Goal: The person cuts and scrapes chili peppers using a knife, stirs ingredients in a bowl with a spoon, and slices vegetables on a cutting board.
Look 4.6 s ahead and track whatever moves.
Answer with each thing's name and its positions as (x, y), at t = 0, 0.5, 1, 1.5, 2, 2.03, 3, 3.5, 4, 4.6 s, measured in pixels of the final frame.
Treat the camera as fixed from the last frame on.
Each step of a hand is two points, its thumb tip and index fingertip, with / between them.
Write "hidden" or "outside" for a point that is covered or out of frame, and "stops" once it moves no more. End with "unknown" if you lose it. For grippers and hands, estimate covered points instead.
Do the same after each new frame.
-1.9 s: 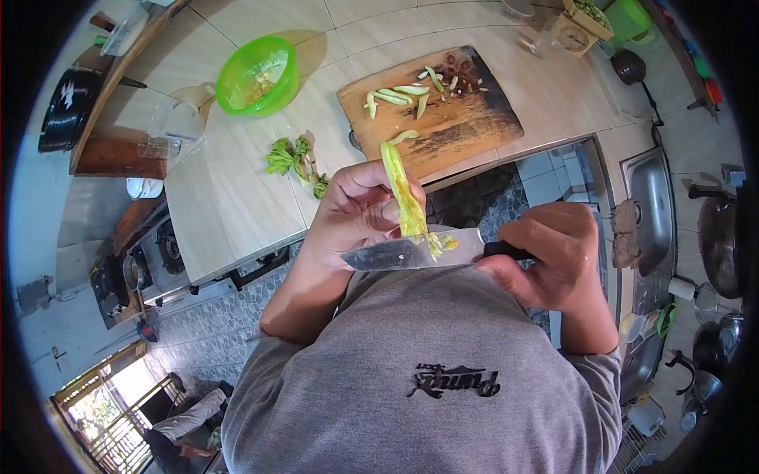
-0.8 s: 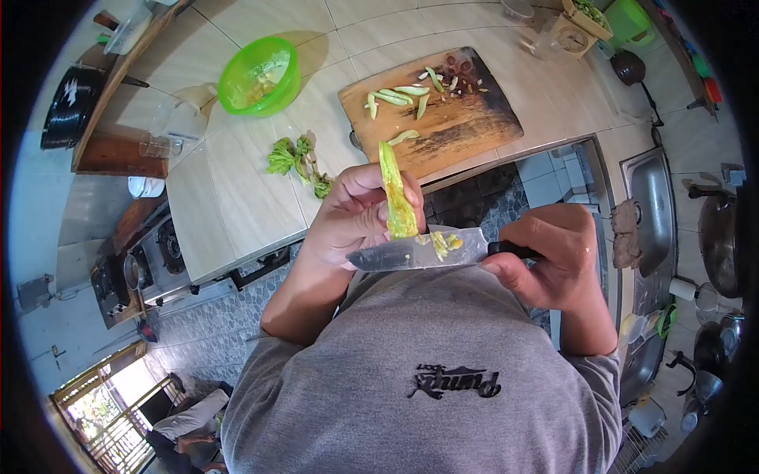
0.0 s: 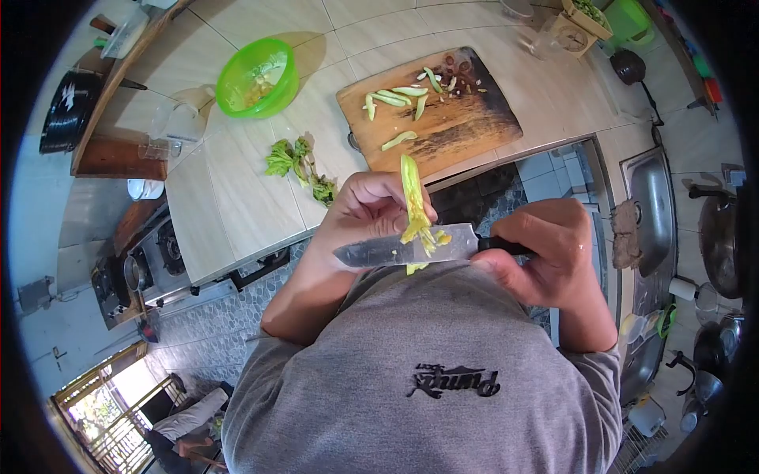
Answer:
black-handled kitchen knife: (435, 245) (430, 232) (420, 200) (412, 200) (415, 234) (415, 237) (409, 265) (409, 258) (420, 137) (467, 72)
split pale green chili pepper: (414, 211) (400, 196) (387, 175) (382, 149) (389, 181) (390, 184) (382, 226) (371, 223) (385, 172) (465, 67)
left hand: (402, 228)/(417, 206) (385, 210)/(399, 197) (374, 180)/(396, 180) (372, 158)/(388, 151) (379, 200)/(392, 180) (379, 203)/(393, 184) (378, 246)/(389, 221) (357, 252)/(377, 217) (378, 172)/(389, 166) (458, 83)/(454, 77)
right hand: (473, 263)/(504, 243) (467, 247)/(497, 229) (454, 216)/(484, 204) (448, 215)/(485, 203) (454, 251)/(494, 238) (454, 254)/(494, 241) (443, 287)/(487, 268) (442, 276)/(482, 265) (451, 166)/(481, 166) (489, 90)/(500, 93)

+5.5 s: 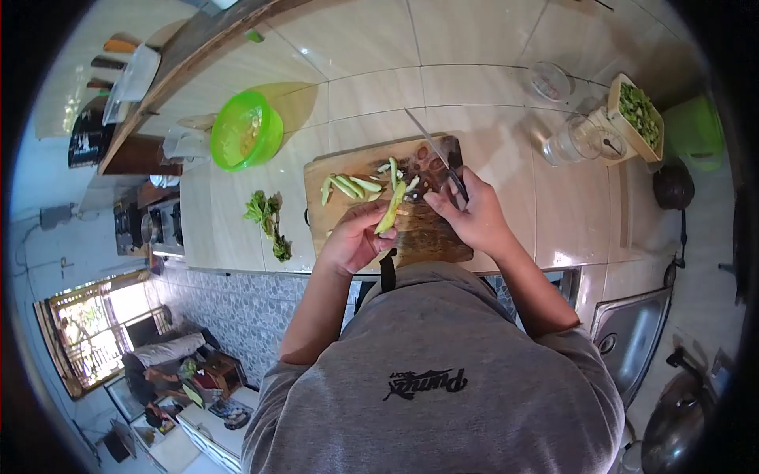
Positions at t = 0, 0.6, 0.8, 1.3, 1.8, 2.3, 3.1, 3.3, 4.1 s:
black-handled kitchen knife: (441, 158) (410, 152) (414, 149) (382, 165) (367, 170) (365, 173) (382, 152) (383, 156) (339, 184)
split pale green chili pepper: (393, 207) (377, 220) (360, 218) (357, 216) (360, 217) (357, 224) (310, 242) (309, 251) (267, 282)
left hand: (381, 208)/(394, 204) (368, 245)/(361, 232) (357, 241)/(350, 233) (350, 236)/(342, 230) (357, 238)/(350, 231) (350, 244)/(343, 237) (307, 258)/(301, 256) (306, 266)/(302, 264) (264, 298)/(260, 292)
right hand: (430, 201)/(444, 187) (387, 209)/(416, 200) (393, 197)/(418, 189) (393, 208)/(409, 195) (374, 225)/(391, 203) (375, 230)/(391, 207) (403, 192)/(410, 179) (404, 187)/(409, 175) (335, 225)/(354, 217)

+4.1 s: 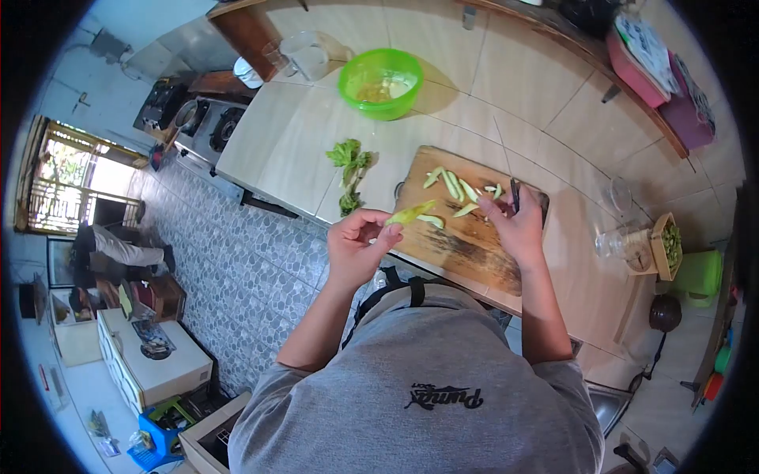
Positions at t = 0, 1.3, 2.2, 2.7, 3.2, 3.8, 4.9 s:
black-handled kitchen knife: (512, 175) (270, 164) (243, 269) (244, 272) (241, 265) stops
split pale green chili pepper: (410, 213) (252, 246) (241, 228) (238, 231) (232, 227) stops
left hand: (395, 227)/(392, 219) (237, 246)/(262, 251) (233, 252)/(238, 243) (229, 256)/(234, 244) (221, 255)/(230, 244) stops
right hand: (485, 203)/(505, 206) (260, 225)/(280, 214) (251, 289)/(262, 283) (253, 293)/(263, 287) (246, 287)/(259, 283) stops

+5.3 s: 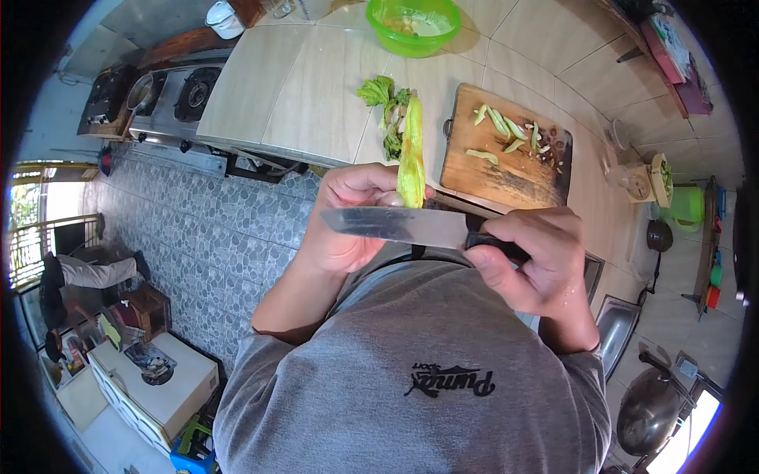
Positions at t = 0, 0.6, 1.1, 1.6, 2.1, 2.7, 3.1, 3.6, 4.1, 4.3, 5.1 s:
black-handled kitchen knife: (427, 228) (428, 234) (439, 238) (467, 237) (554, 236) (658, 184) (664, 179) (648, 227) (637, 219) (633, 206) (638, 191)
split pale green chili pepper: (412, 156) (416, 163) (433, 174) (459, 172) (552, 182) (629, 219) (643, 221) (651, 203) (643, 191) (638, 176) (643, 168)
left hand: (393, 206)/(408, 188) (395, 230)/(415, 193) (410, 246)/(428, 203) (435, 241)/(449, 202) (541, 240)/(541, 212) (624, 237)/(621, 228) (638, 240)/(640, 215) (644, 235)/(644, 219) (637, 225)/(636, 203) (632, 215)/(631, 193) (638, 207)/(636, 187)
right hand: (464, 255)/(490, 242) (468, 262)/(496, 248) (476, 265)/(501, 254) (504, 265)/(526, 253) (578, 258)/(591, 245) (650, 208)/(648, 208) (649, 210)/(653, 215) (653, 248)/(650, 245) (646, 240)/(645, 240) (643, 228)/(643, 225) (647, 214)/(649, 209)

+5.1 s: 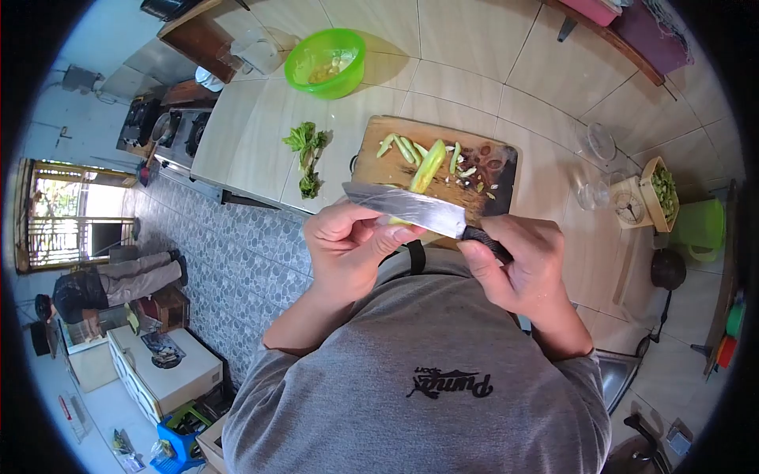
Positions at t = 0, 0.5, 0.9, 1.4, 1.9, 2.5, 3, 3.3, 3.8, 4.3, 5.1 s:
black-handled kitchen knife: (431, 214) (431, 214) (442, 203) (441, 200) (437, 204) (435, 199) (447, 191) (432, 196) (431, 196) (439, 205) (440, 201)
split pale green chili pepper: (425, 174) (432, 170) (450, 159) (441, 154) (437, 157) (436, 154) (432, 148) (434, 147) (432, 151) (442, 160) (447, 158)
left hand: (403, 241)/(398, 210) (417, 236)/(409, 204) (429, 217)/(423, 187) (437, 208)/(429, 184) (433, 222)/(422, 173) (434, 219)/(431, 186) (429, 213)/(419, 179) (428, 201)/(424, 181) (428, 207)/(425, 183) (430, 216)/(432, 192) (427, 226)/(432, 198)
right hand: (458, 250)/(483, 240) (462, 249)/(486, 238) (474, 236)/(494, 226) (473, 234)/(497, 222) (470, 238)/(494, 225) (468, 232)/(491, 217) (478, 222)/(499, 212) (468, 227)/(489, 217) (468, 229)/(485, 218) (481, 238)/(492, 229) (480, 235)/(496, 227)

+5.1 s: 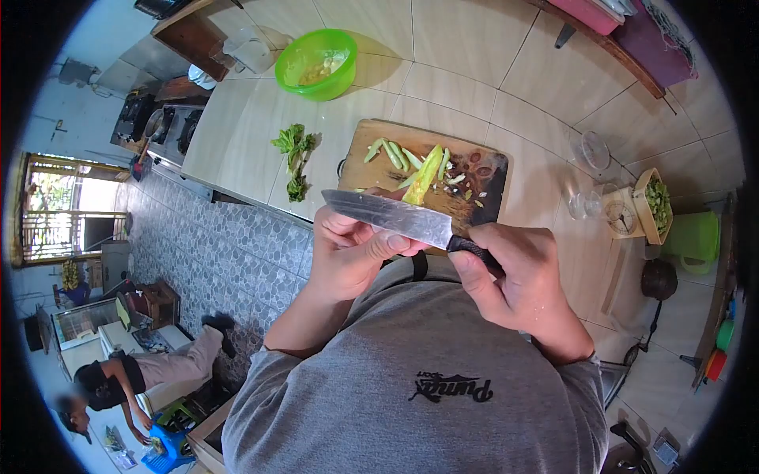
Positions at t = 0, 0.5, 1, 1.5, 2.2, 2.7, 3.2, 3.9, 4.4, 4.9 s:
black-handled kitchen knife: (415, 223) (408, 226) (403, 224) (411, 218) (407, 225) (409, 225) (408, 227) (393, 233) (426, 234) (413, 232)
split pale green chili pepper: (423, 179) (416, 177) (412, 179) (435, 182) (416, 178) (422, 182) (419, 180) (412, 188) (414, 185) (399, 180)
left hand: (400, 250)/(406, 220) (396, 239)/(399, 211) (396, 247)/(400, 216) (413, 241)/(408, 220) (401, 241)/(393, 219) (400, 252)/(392, 224) (409, 252)/(410, 216) (405, 257)/(406, 225) (399, 252)/(396, 211) (387, 248)/(381, 204)
right hand: (456, 259)/(473, 250) (450, 261)/(469, 255) (441, 260)/(464, 252) (449, 257)/(469, 244) (446, 262)/(467, 253) (447, 264)/(472, 253) (444, 266)/(469, 255) (433, 271)/(458, 258) (460, 274)/(484, 264) (450, 270)/(474, 259)

